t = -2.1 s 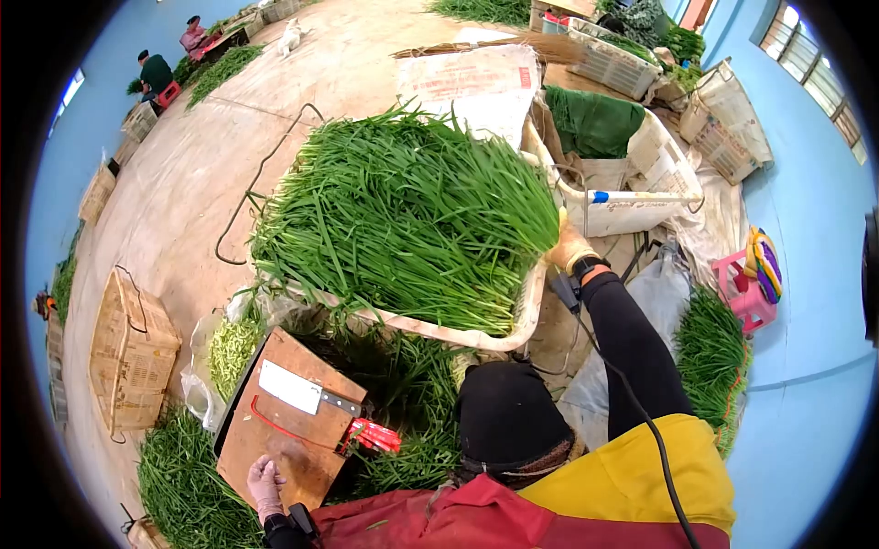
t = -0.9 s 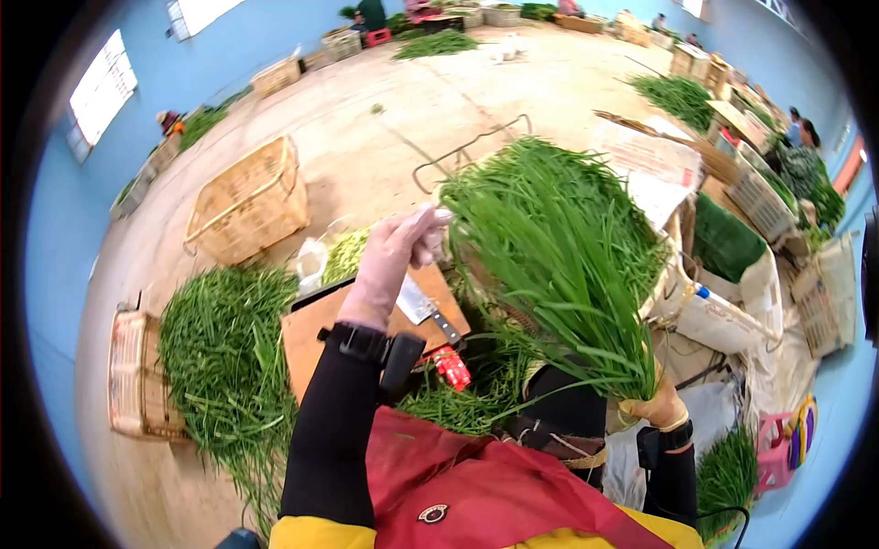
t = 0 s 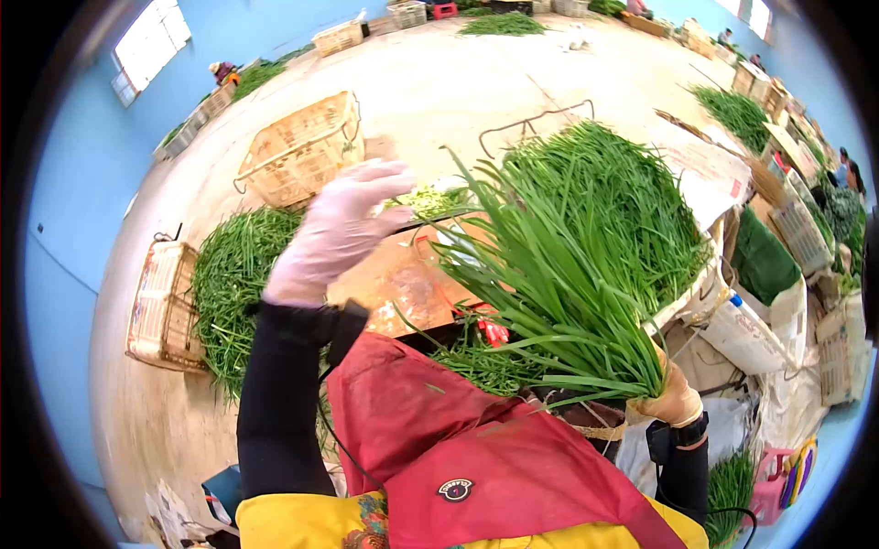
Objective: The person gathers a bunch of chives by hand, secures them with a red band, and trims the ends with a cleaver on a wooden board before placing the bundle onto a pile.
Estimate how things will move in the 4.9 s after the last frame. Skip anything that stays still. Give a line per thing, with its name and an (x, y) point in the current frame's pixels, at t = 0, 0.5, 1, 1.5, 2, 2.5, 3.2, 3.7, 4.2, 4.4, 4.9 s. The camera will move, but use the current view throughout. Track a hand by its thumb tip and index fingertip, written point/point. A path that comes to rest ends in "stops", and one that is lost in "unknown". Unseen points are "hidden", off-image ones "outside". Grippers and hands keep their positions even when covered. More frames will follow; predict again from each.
bunch of green chives: (563, 295) (538, 337) (510, 365) (545, 299) (566, 256) (354, 324) (360, 346) (366, 345) (352, 361) (355, 367) (411, 343)
single chive stalk: hidden hidden hidden (381, 301) (386, 376) (367, 396) (322, 398) hidden hidden hidden hidden
single chive stalk: hidden hidden hidden hidden hidden hidden hidden hidden hidden (258, 328) (216, 363)
left hand: (406, 202)/(412, 181) (494, 305)/(506, 297) (482, 341)/(481, 332) (331, 315)/(334, 313) (351, 396)/(356, 377) (347, 408)/(350, 398) (315, 397)/(318, 394) (253, 428)/(256, 428) (241, 384)/(240, 371) (261, 328)/(270, 328) (148, 371)/(152, 358)
right hand: (626, 397)/(629, 337) (607, 401)/(596, 334) (589, 404)/(564, 341) (610, 379)/(606, 318) (596, 360)/(602, 318) (423, 390)/(409, 346) (423, 399)/(406, 350) (434, 399)/(416, 357) (431, 406)/(411, 361) (435, 405)/(404, 358) (474, 392)/(459, 349)

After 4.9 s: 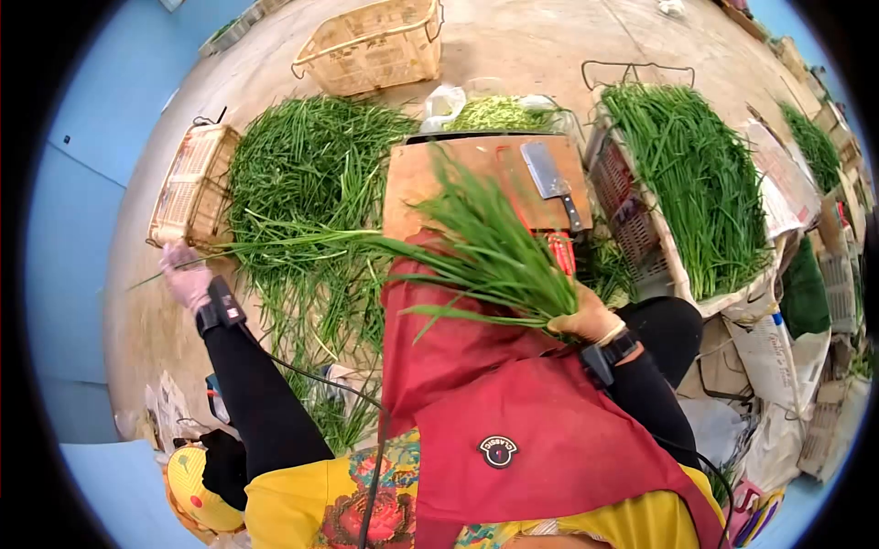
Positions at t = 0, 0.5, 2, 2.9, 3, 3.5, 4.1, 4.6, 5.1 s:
bunch of green chives: (492, 254) (508, 238) (481, 228) (416, 136) (427, 149) (518, 108) (488, 146) (395, 228) (375, 218)
left hand: (165, 257)/(172, 242) (300, 265)/(304, 262) (469, 211)/(498, 154) (443, 127)/(437, 121) (442, 128)/(437, 123) (583, 97)/(578, 93) outside (129, 205)/(161, 190) (162, 180)/(190, 164)
right hand: (550, 324)/(542, 272) (557, 319)/(550, 271) (550, 337)/(537, 317) (560, 255)/(553, 226) (557, 256)/(550, 225) (502, 215)/(508, 123) (556, 245)/(555, 235) (547, 289)/(538, 195) (543, 311)/(541, 288)

